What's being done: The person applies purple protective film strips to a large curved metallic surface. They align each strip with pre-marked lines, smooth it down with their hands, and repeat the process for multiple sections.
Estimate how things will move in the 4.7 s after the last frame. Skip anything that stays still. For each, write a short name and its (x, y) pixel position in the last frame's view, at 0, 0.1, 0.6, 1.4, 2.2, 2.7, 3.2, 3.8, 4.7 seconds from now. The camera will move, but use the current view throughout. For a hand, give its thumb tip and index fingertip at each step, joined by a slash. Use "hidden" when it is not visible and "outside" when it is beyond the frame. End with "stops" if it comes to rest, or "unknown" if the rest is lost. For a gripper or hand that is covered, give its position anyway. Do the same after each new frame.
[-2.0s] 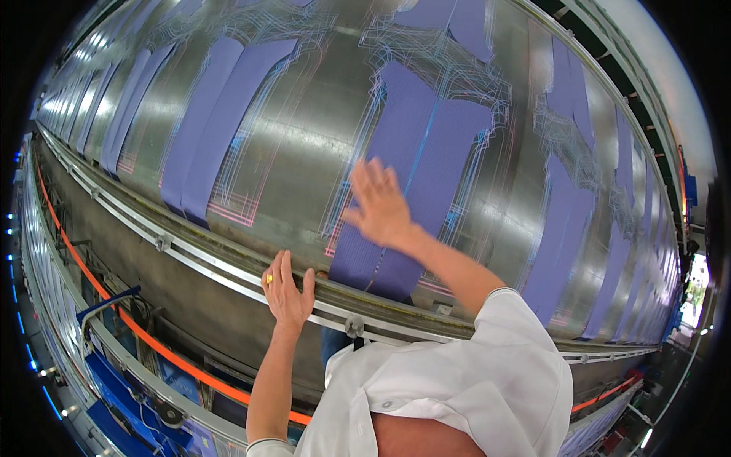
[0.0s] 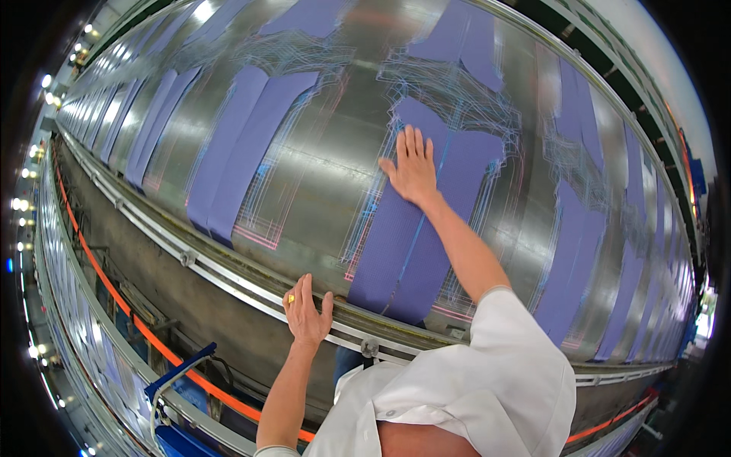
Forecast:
purple fabric panel: (223, 143) (223, 143) (223, 143) (223, 143) (223, 143) (223, 143) (223, 143) (222, 156) (177, 115)
left hand: (329, 295)/(308, 275) (328, 294)/(307, 274) (329, 300)/(305, 275) (184, 226)/(169, 209) (184, 222)/(171, 205) (186, 220)/(181, 208) (196, 219)/(196, 219) (210, 222)/(209, 229) (153, 57)/(170, 72)
right hand: (382, 163)/(403, 133) (375, 215)/(395, 180) (337, 277)/(349, 241) (239, 157)/(260, 129) (276, 102)/(303, 81) (235, 194)/(256, 166) (241, 176)/(251, 172) (224, 221)/(231, 232) (144, 98)/(153, 104)

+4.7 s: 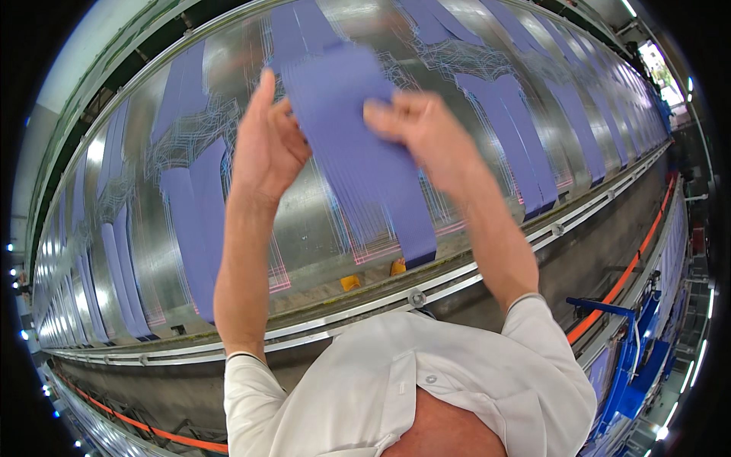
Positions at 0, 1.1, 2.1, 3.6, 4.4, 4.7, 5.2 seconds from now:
purple fabric panel: (348, 149) (348, 198) (327, 180) (347, 193) stops
left hand: (279, 74)/(325, 91) (346, 121)/(359, 116) (283, 100)/(285, 95) (335, 109)/(331, 109) (338, 110)/(331, 108) stops
right hand: (364, 114)/(358, 126) (373, 283)/(381, 289) (379, 279)/(392, 284) (391, 269)/(401, 283) stops

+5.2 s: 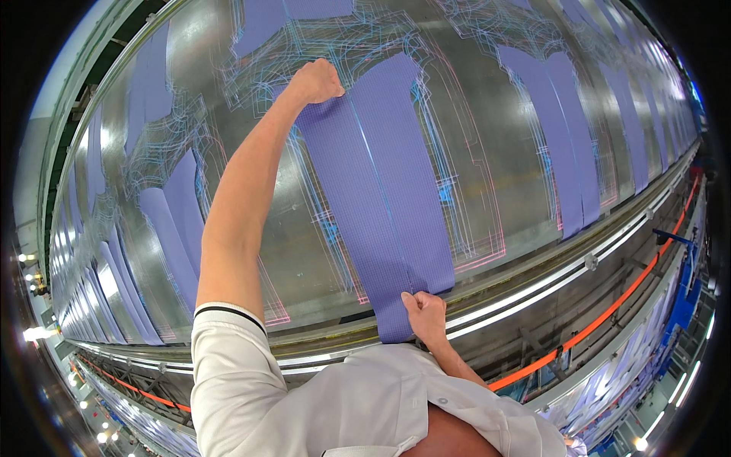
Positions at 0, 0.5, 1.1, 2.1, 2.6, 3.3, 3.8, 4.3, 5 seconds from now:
purple fabric panel: (352, 211) (353, 210) (357, 212) (350, 190) stops
left hand: (340, 93)/(331, 91) (340, 93)/(332, 91) (353, 128)/(353, 97) (411, 302)/(418, 268) (418, 318)/(410, 287) stops
right hand: (404, 293)/(415, 312) (404, 294)/(415, 312) (398, 302)/(415, 307) (397, 258)/(389, 231) (323, 159)/(305, 129) (354, 234)/(332, 200) (356, 94)/(360, 59) (390, 267)/(384, 222) (357, 194)/(348, 156)

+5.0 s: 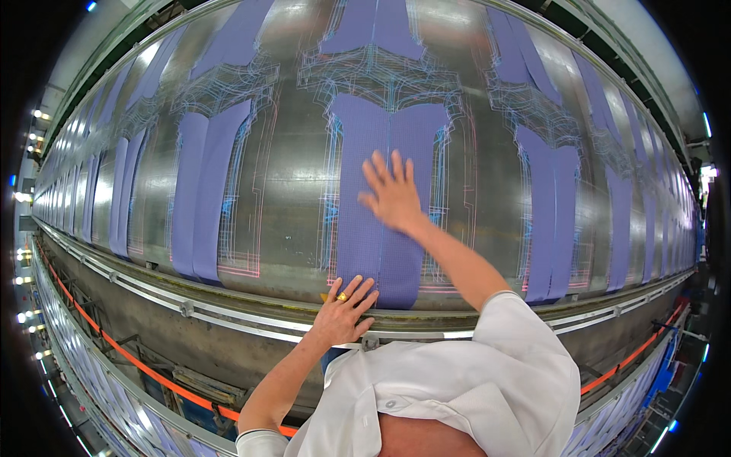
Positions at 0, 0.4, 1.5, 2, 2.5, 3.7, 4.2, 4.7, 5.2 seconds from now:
left hand: (371, 320)/(373, 293) (367, 318)/(363, 296) (349, 317)/(346, 310) (213, 283)/(197, 259) (229, 303)/(221, 274) (196, 287)/(192, 271) (195, 287)/(191, 271) (186, 279)/(177, 264) (194, 279)/(185, 266)
right hand: (363, 199)/(369, 166) (375, 306)/(365, 279) (360, 293)/(349, 265) (225, 260)/(214, 237) (214, 175)/(212, 153) (189, 174)/(190, 146) (246, 121)/(269, 91) (194, 265)/(184, 240) (202, 233)/(194, 208)

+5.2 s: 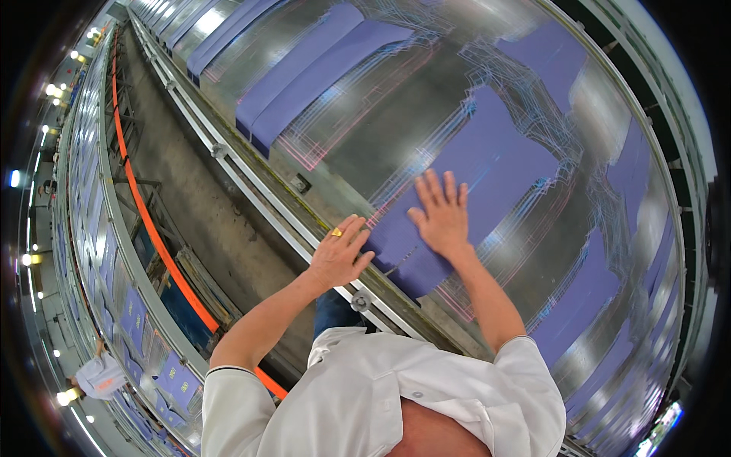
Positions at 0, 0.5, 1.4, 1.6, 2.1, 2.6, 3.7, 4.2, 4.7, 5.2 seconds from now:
left hand: (369, 254)/(366, 232) (341, 255)/(342, 238) (279, 156)/(282, 122) (273, 152)/(276, 120) (252, 143)/(255, 125) (255, 142)/(256, 124) (254, 145)/(262, 139) (254, 147)/(262, 139) (236, 137)/(241, 117) (192, 96)/(192, 81)
right hand: (410, 211)/(421, 178) (469, 162)/(492, 150) (367, 37)/(387, 25) (378, 26)/(401, 16) (310, 61)/(327, 40) (330, 31)/(352, 17) (354, 49)/(381, 34) (290, 122)/(300, 96) (338, 44)/(365, 36) (212, 70)/(219, 55)

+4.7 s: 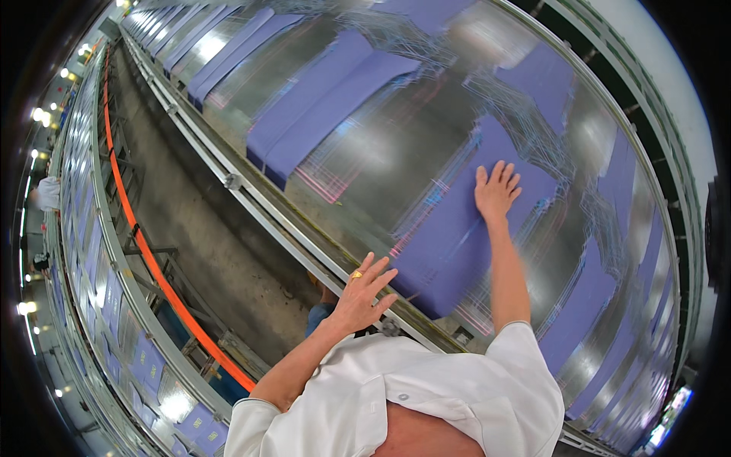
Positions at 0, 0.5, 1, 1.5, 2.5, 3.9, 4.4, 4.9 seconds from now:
left hand: (391, 297)/(393, 271) (283, 212)/(280, 188) (258, 169)/(262, 151) (253, 174)/(258, 157) (254, 176)/(259, 159) (256, 176)/(256, 147) (256, 170)/(257, 150) (207, 113)/(204, 94)
right hand: (475, 168)/(497, 159) (290, 158)/(294, 134) (342, 87)/(354, 70) (333, 74)/(351, 58) (371, 83)/(405, 75) (293, 147)/(300, 120) (365, 70)/(384, 59) (224, 89)/(232, 74)

